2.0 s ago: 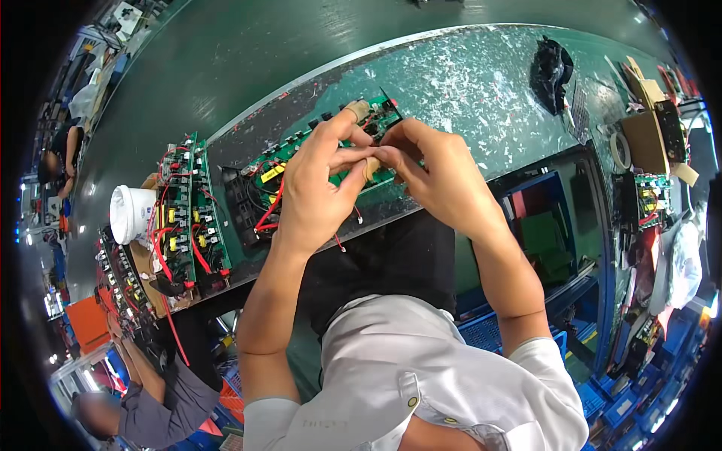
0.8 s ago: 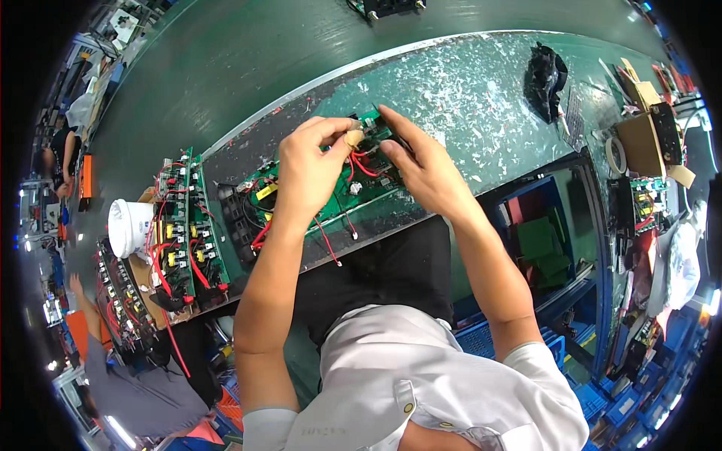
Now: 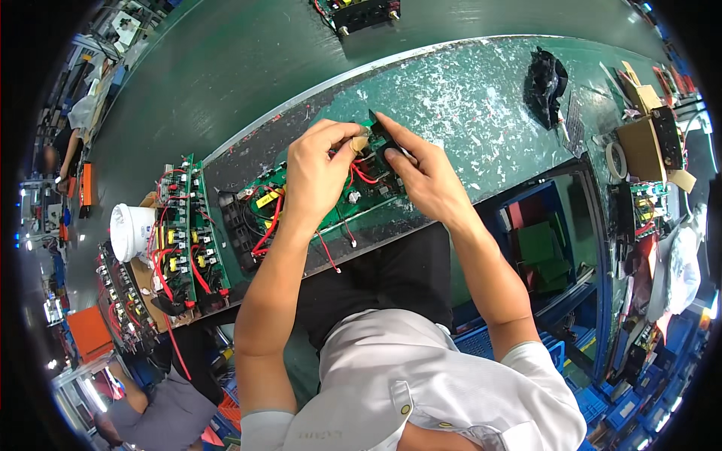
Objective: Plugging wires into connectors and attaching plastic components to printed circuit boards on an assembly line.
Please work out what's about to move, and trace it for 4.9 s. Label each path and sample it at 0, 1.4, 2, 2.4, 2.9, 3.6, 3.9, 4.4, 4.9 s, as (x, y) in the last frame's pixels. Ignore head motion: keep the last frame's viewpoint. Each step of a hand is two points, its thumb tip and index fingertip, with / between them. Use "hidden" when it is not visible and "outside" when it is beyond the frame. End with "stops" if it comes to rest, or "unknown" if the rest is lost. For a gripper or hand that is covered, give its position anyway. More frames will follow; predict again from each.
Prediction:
green circuit board with yellow transformers and red wires: (355, 7) (355, 7) (355, 7) (355, 7) (355, 7) (355, 7) (355, 7) (355, 7) (200, 80)
left hand: (359, 142)/(358, 130) (357, 143)/(356, 133) (352, 147)/(348, 130) (355, 322)/(353, 307) (361, 344)/(365, 327) (356, 300)/(342, 283) (360, 281)/(349, 277) (347, 265)/(337, 254) (350, 261)/(343, 253)
right hand: (388, 153)/(380, 117) (388, 153)/(378, 117) (386, 154)/(376, 117) (397, 150)/(380, 110) (396, 200)/(391, 183) (339, 246)/(349, 246) (345, 258)/(351, 256) (348, 255)/(349, 251) (213, 101)/(200, 90)

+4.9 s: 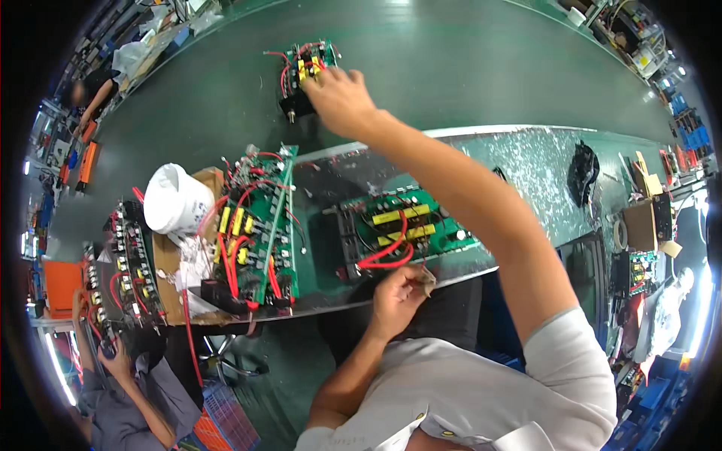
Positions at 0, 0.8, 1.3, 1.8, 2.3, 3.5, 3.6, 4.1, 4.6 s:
green circuit board with yellow transformers and red wires: (308, 74) (385, 48) (537, 174) (543, 183) stops
left hand: (429, 289)/(426, 280) (426, 283)/(418, 275) (428, 281)/(421, 273) (437, 279)/(430, 272) (438, 277)/(430, 264) (435, 284)/(435, 269) stops
right hand: (321, 102)/(311, 85) (438, 93)/(428, 79) (555, 230)/(558, 221) (444, 271)/(444, 270) (450, 270)/(447, 266) (478, 230)/(480, 225) stops

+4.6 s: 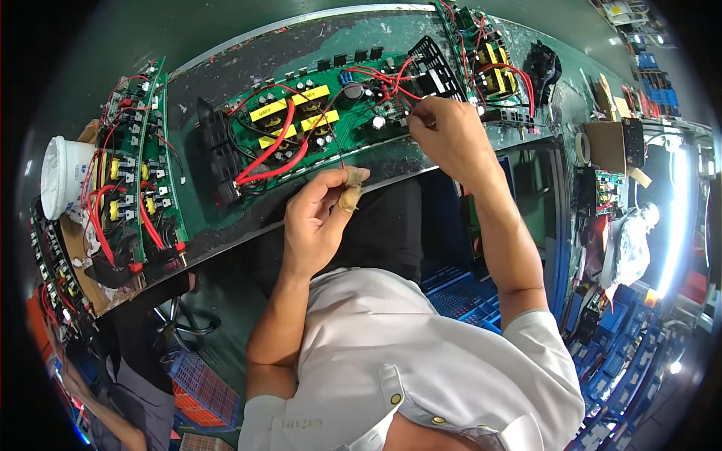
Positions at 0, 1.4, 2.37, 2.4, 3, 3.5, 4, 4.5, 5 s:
black glue bag with white nozzle: (543, 70) (543, 70) (543, 70) (543, 70) (543, 70) (543, 70) (524, 62) (578, 150) (477, 169)
left hand: (356, 195)/(358, 176) (350, 204)/(342, 174) (363, 263)/(363, 240) (361, 274)/(362, 252) (335, 276)/(332, 260) (334, 280)/(335, 265) (363, 286)/(369, 266) (384, 254)/(397, 236) (384, 148)/(406, 128)
right hand: (413, 119)/(418, 117) (363, 183)/(358, 189) (417, 129)/(420, 123) (419, 126)/(422, 119) (409, 123)/(417, 123) (479, 103)/(479, 95) (525, 80)/(531, 86) (573, 146)/(567, 146) (461, 165)/(459, 156)

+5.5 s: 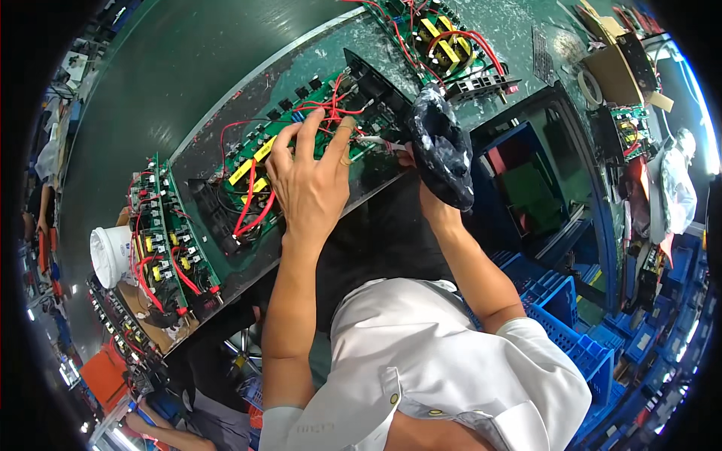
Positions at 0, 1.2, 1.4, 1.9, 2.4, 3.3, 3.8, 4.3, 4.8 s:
black glue bag with white nozzle: (440, 147) (445, 157) (512, 119) (519, 24) (500, 20) stops
black slotted plastic strip: (543, 54) (543, 54) (543, 54) (543, 54) (543, 54) (543, 54) (543, 54) (253, 37) (259, 83)
left hand: (339, 151)/(350, 125) (341, 161)/(348, 129) (349, 252)/(348, 228) (334, 275)/(329, 265) (349, 265)/(344, 251) (382, 317)/(391, 297) (370, 278)/(367, 261) (325, 190)/(293, 162) (320, 187)/(294, 166)
right hand: (410, 150)/(407, 143) (420, 158)/(418, 146) (488, 131)/(486, 110) (532, 35)/(529, 36) outside (547, 18)/(546, 15) (533, 56)/(549, 64) (296, 30)/(285, 19) (281, 77)/(267, 72)

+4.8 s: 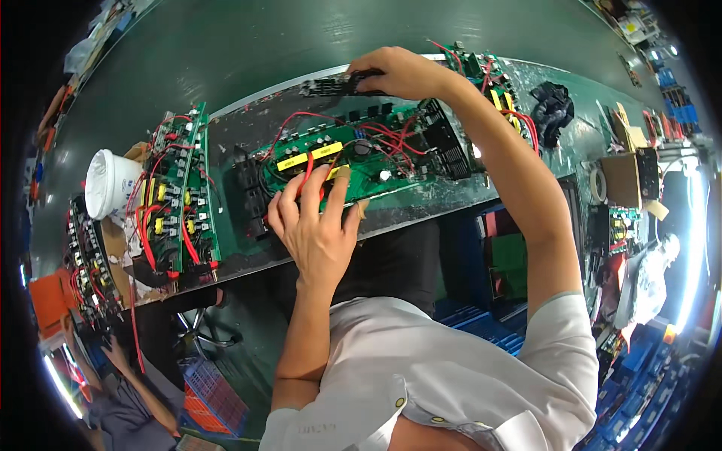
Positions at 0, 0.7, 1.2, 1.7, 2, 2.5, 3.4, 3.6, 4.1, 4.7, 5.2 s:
black slotted plastic strip: (341, 85) (330, 111) (321, 119) (321, 124) (320, 126) (312, 123) (304, 111) (312, 130) (339, 195) (347, 193) (346, 187)
left hand: (358, 203)/(344, 176) (326, 193)/(318, 158) (345, 184)/(338, 160) (346, 184)/(338, 162) (345, 184)/(338, 161) (348, 183)/(339, 159) (344, 184)/(339, 156) (336, 196)/(333, 167) (320, 211)/(314, 177) (319, 209)/(303, 188) (322, 209)/(312, 190)
right hand: (358, 88)/(344, 76) (350, 107)/(330, 101) (343, 116)/(324, 111) (352, 114)/(334, 110) (352, 116)/(333, 113) (346, 116)/(325, 111) (353, 96)/(327, 92) (404, 63)/(373, 51) (378, 191)/(358, 174) (372, 190)/(375, 176) (366, 186)/(371, 173)

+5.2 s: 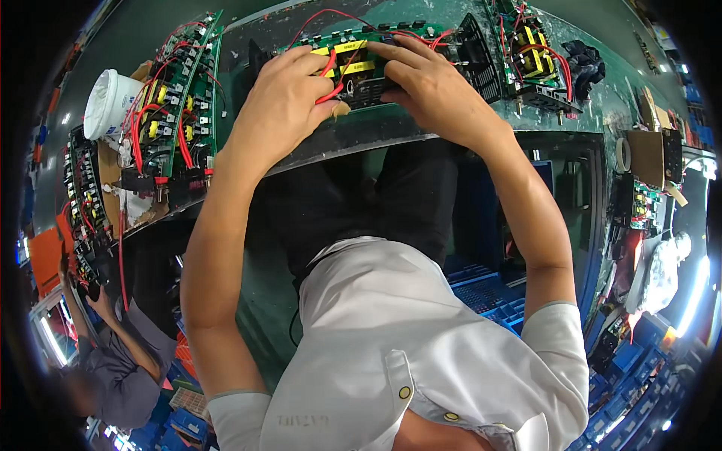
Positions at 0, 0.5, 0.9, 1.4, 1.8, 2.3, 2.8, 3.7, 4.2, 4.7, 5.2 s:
black slotted plastic strip: (367, 92) (370, 85) (368, 94) (370, 92) (369, 89) (376, 91) (396, 102) (376, 95) (360, 97) hidden hidden
left hand: (338, 110)/(328, 88) (342, 96)/(318, 79) (342, 103)/(324, 84) (342, 104)/(322, 86) (344, 103)/(317, 88) (329, 94)/(315, 58) (290, 169)/(275, 147) (339, 106)/(320, 89) (322, 110)/(314, 84) (283, 75)/(237, 45) (291, 75)/(284, 24)
right hand: (389, 92)/(396, 78) (396, 87)/(402, 70) (393, 90)/(407, 79) (394, 89)/(399, 75) (392, 90)/(397, 75) (403, 81)/(407, 65) (436, 103)/(448, 89) (395, 91)/(408, 78) (399, 96)/(391, 79) (615, 113)/(627, 117) (500, 91)/(512, 72)

